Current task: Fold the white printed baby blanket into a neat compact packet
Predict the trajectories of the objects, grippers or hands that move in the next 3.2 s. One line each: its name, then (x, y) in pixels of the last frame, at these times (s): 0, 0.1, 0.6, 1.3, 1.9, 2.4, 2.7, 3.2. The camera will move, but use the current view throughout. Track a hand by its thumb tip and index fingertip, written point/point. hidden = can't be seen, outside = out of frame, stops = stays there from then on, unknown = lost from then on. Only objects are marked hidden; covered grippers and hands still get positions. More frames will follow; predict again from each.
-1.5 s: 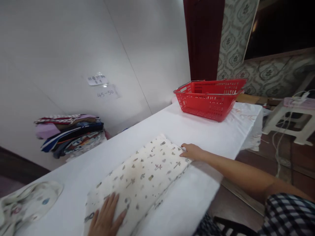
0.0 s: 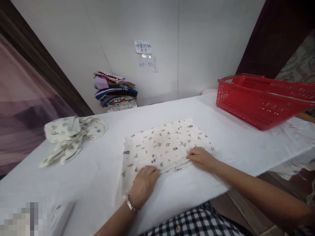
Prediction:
left hand: (159, 175)/(161, 173) (158, 176)/(161, 173) (145, 168)/(145, 163) (150, 139)/(144, 132) unknown
right hand: (190, 159)/(186, 160) (191, 159)/(187, 161) (183, 151)/(180, 150) (161, 136)/(161, 128) (174, 126)/(177, 120) (181, 125)/(185, 120) (199, 122)/(197, 124) (198, 132)/(198, 135)

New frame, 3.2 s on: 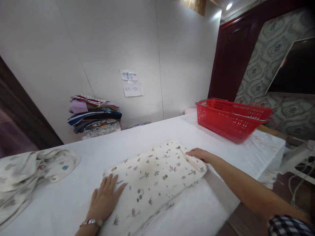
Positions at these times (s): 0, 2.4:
left hand: (120, 187)/(116, 177) (114, 196)/(118, 183)
right hand: (187, 153)/(188, 157) (175, 140)/(178, 140)

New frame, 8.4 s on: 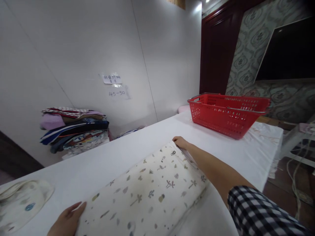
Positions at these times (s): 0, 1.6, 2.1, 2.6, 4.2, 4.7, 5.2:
folded white printed baby blanket: (148, 195) (148, 196) (146, 197) (144, 201) (142, 192) (142, 191) (144, 197)
right hand: (174, 144)/(172, 143) (172, 145)/(174, 146) (174, 148)/(176, 149) (179, 154)/(182, 153) (157, 164)/(161, 152) (162, 155)/(166, 146) (166, 161)/(168, 149)

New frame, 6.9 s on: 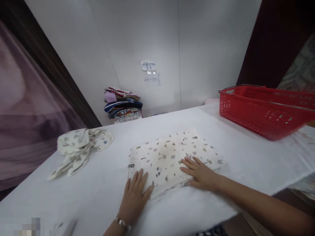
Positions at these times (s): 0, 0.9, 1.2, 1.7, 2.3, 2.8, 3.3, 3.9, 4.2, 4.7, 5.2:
folded white printed baby blanket: (170, 161) (172, 161) (173, 160) (170, 162) (171, 162) (173, 160) (174, 157) (174, 156) (173, 156) (173, 157) (171, 158)
left hand: (150, 188)/(147, 174) (165, 148)/(161, 141) unknown
right hand: (189, 185)/(180, 168) (197, 136)/(200, 133) (198, 139)/(200, 141) (187, 144)/(184, 139) (187, 148)/(184, 143) (188, 139)/(189, 139) (193, 137)/(192, 134) (195, 128)/(192, 128) (191, 129)/(190, 129) (193, 130)/(190, 130) (194, 128)/(192, 128)

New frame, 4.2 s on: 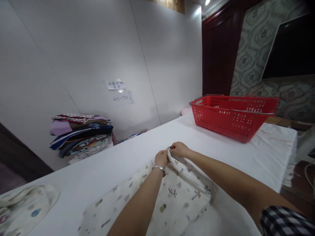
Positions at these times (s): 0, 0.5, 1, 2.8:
folded white printed baby blanket: (155, 200) (156, 200) (153, 202) (152, 206)
left hand: (167, 149)/(168, 153) (148, 159)/(149, 159) (101, 195)/(98, 196) (90, 201)/(85, 210)
right hand: (172, 151)/(171, 152) (174, 151)/(171, 152) (175, 148)/(173, 149) (177, 150)/(178, 152)

